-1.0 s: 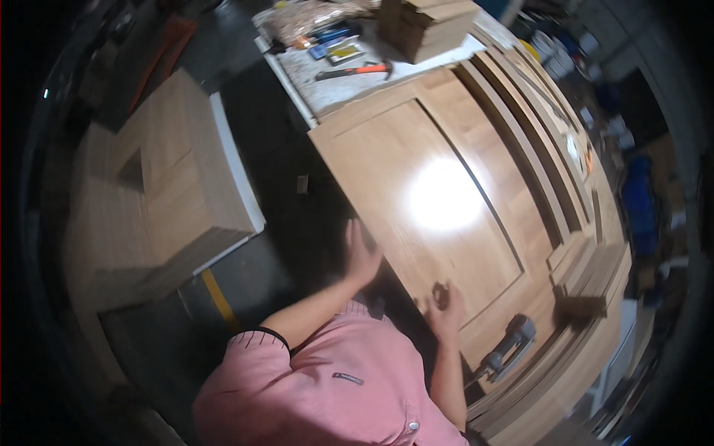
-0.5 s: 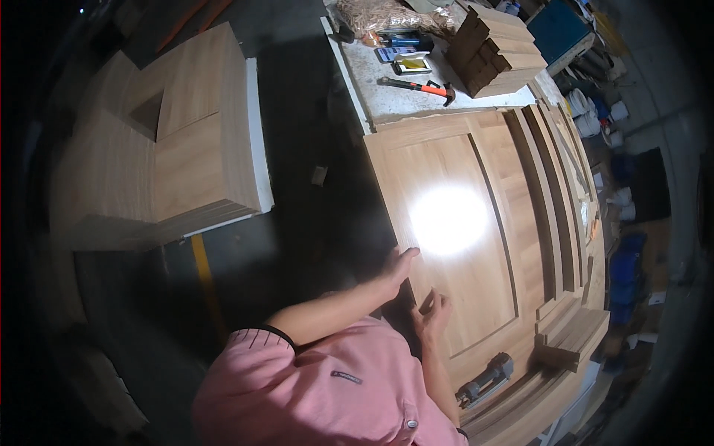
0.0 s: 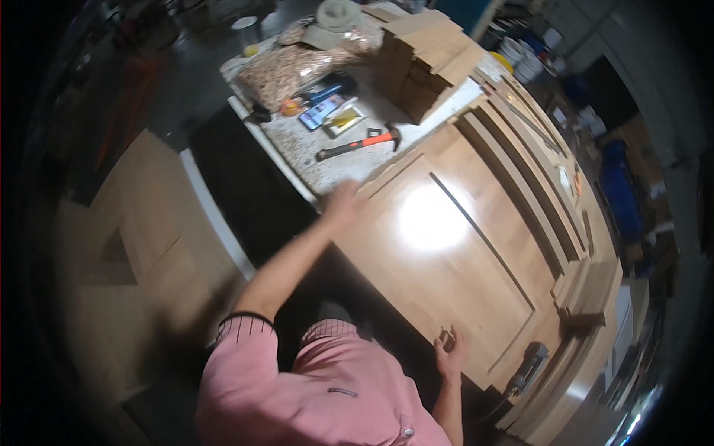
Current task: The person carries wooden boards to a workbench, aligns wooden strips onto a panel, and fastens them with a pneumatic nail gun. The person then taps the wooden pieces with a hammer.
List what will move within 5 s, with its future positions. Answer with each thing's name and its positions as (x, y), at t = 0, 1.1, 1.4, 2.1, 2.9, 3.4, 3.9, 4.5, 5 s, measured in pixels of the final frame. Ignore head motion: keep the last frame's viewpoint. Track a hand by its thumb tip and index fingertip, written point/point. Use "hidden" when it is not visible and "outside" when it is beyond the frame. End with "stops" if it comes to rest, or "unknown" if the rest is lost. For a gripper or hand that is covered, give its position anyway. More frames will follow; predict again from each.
claw hammer with orange handle: (366, 142) (471, 318) (460, 317) (441, 314) (441, 296) (443, 293) (416, 309) (390, 309) (412, 344)
left hand: (365, 203)/(357, 187) (412, 326)/(424, 303) (410, 324)/(424, 306) (403, 324)/(421, 306) (387, 306)/(401, 287) (385, 304)/(399, 283) (370, 286)/(381, 265) (369, 287)/(382, 267) (398, 316)/(415, 300)
right hand: (435, 342)/(451, 327) (474, 320)/(465, 319) (470, 326)/(464, 323) (458, 323)/(453, 318) (456, 302)/(450, 300) (450, 307)/(444, 301) (414, 320)/(422, 303) (392, 323)/(401, 311) (411, 354)/(420, 353)

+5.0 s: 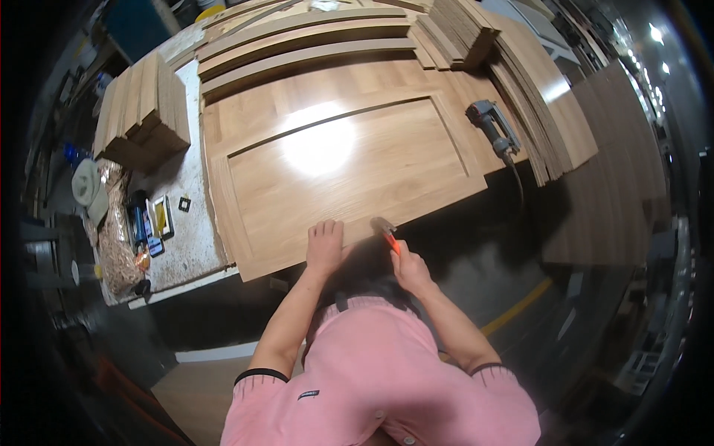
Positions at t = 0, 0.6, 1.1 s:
claw hammer with orange handle: (392, 241) (433, 222) (505, 197)
right hand: (396, 250)/(400, 240) (435, 226)/(438, 223) (491, 199)/(490, 198)

